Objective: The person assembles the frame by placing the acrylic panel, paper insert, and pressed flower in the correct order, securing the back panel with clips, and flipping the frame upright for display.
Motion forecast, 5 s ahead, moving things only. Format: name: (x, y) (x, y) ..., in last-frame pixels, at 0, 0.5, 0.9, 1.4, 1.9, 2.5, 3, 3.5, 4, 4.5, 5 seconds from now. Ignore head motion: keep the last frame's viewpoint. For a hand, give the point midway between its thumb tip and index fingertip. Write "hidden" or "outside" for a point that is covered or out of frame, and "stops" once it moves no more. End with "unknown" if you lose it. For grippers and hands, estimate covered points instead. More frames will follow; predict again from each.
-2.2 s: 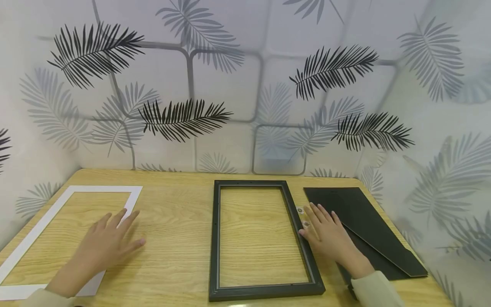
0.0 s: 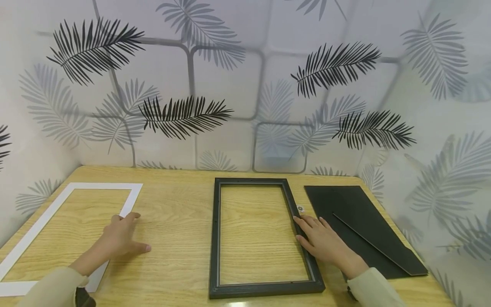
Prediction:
clear acrylic panel: (166, 230) (166, 230) (166, 230) (166, 229) (166, 228) (165, 223) (164, 218) (169, 214) (180, 215) (205, 223) (228, 228)
left hand: (155, 226) (153, 224) (152, 223) (150, 222) (146, 216) (145, 209) (143, 203) (147, 196) (163, 199) (184, 209) (205, 214)

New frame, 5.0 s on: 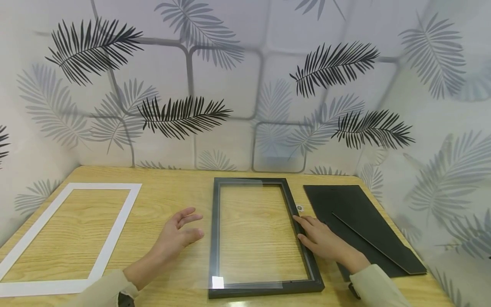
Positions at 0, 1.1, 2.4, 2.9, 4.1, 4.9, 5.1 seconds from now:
clear acrylic panel: (227, 228) (255, 228) stops
left hand: (204, 214) (233, 215) (234, 213) (235, 213) (234, 217) (236, 222) (238, 223)

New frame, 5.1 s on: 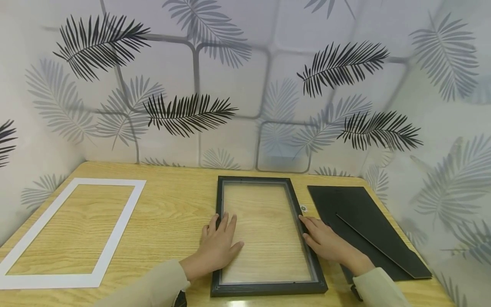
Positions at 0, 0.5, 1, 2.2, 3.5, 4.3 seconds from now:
left hand: (241, 223) (241, 224) (240, 221) (178, 202) (98, 199) (74, 210)

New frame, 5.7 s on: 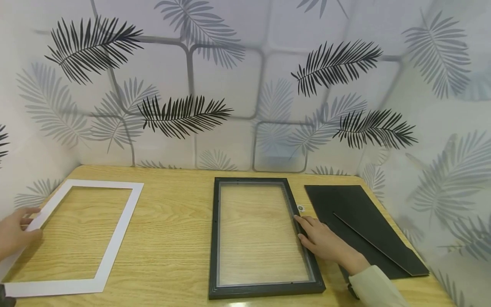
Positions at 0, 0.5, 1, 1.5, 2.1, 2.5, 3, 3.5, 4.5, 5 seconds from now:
white paper mat insert: (71, 230) (68, 227) (72, 223) (85, 216) (115, 211) (136, 212) (169, 215) (192, 224) (241, 233) (249, 230)
left hand: (59, 215) (55, 211) (62, 203) (72, 197) (101, 193) (120, 194) (149, 196) (171, 204) (209, 216) (219, 214)

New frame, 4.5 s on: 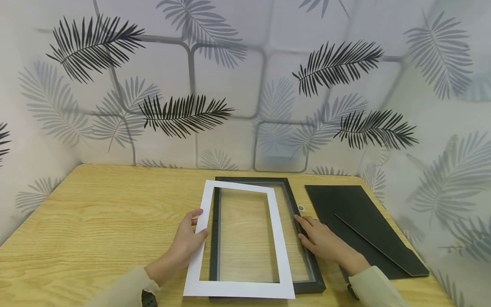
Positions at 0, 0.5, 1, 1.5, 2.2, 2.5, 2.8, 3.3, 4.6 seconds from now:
white paper mat insert: (242, 232) (250, 229) (253, 230) (256, 228) stops
left hand: (209, 215) (219, 214) (223, 213) stops

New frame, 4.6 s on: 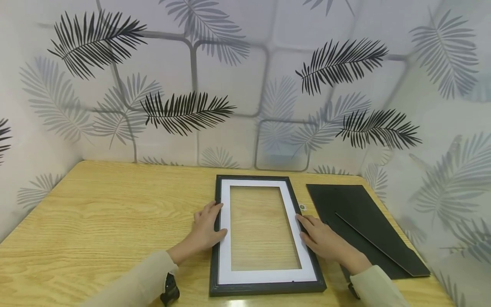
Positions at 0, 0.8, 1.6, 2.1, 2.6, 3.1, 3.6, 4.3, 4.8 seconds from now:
right hand: (295, 219) (300, 210) (306, 211) (307, 212) (305, 210) (304, 209) (304, 209) (306, 213) (306, 214)

